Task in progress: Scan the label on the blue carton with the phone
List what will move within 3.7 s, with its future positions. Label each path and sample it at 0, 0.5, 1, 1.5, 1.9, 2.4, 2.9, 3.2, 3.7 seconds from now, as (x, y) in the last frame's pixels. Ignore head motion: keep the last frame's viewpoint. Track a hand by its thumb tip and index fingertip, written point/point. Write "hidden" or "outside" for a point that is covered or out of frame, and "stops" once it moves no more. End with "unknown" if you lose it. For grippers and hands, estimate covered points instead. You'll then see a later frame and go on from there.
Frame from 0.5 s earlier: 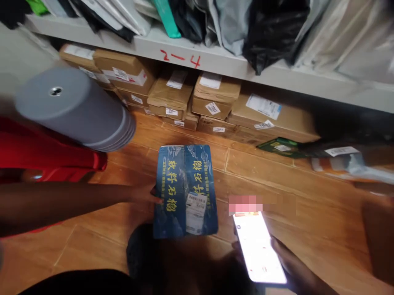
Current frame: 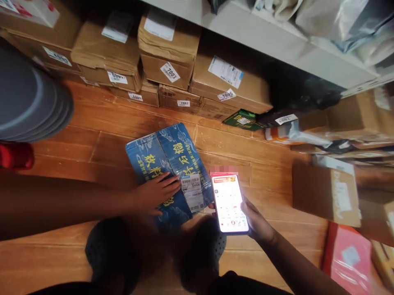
smartphone: (229, 202) (226, 193) (223, 210) (212, 236) (212, 237) (212, 236) (209, 232) (206, 232) (208, 218)
left hand: (163, 216)/(180, 191) (166, 220)/(178, 192) (161, 223)/(177, 192) (158, 223)/(175, 192) (159, 221)/(176, 194) (158, 221)/(175, 195) (171, 218)/(180, 195) (189, 211)/(190, 215) (171, 168)/(178, 158)
right hand: (240, 200)/(221, 192) (235, 190)/(226, 181) (233, 206)/(220, 194) (223, 224)/(207, 211) (223, 225)/(206, 209) (224, 224)/(207, 209) (219, 236)/(206, 214) (216, 234)/(204, 214) (219, 216)/(207, 201)

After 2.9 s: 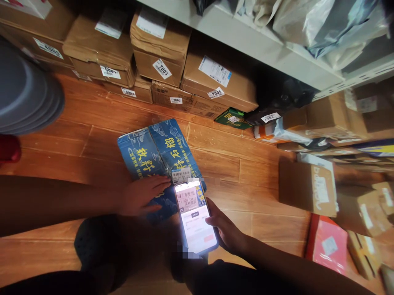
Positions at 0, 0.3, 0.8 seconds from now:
smartphone: (196, 217) (192, 217) (196, 205)
left hand: (161, 207)/(171, 186) (178, 198)/(179, 203) (162, 159)/(169, 151)
right hand: (204, 219)/(194, 202) (201, 218)/(192, 202) (205, 202)/(196, 191)

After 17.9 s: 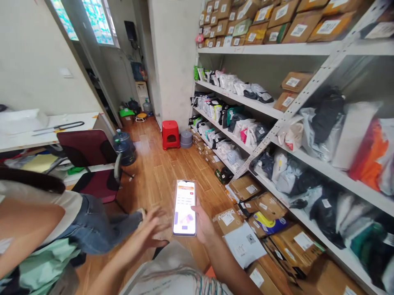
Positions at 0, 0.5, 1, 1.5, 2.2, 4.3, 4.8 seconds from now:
smartphone: (185, 207) (215, 216) (222, 198) (212, 183) (215, 220) hidden hidden
left hand: (167, 215)/(170, 203) (208, 236)/(203, 199) (219, 200)/(213, 186) (198, 183)/(211, 177) (234, 213)/(225, 227) unknown
right hand: (190, 207)/(188, 195) (222, 227)/(220, 203) (220, 205)/(228, 191) (223, 178)/(218, 180) (230, 234)/(222, 228) unknown

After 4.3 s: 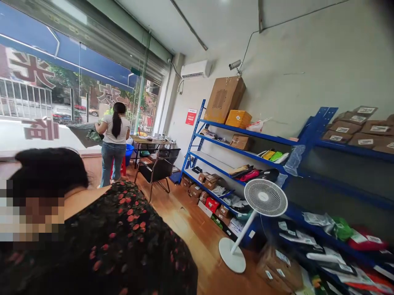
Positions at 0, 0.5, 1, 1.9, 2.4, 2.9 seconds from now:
smartphone: hidden (237, 219) (210, 181) (178, 158) (154, 148) (146, 140)

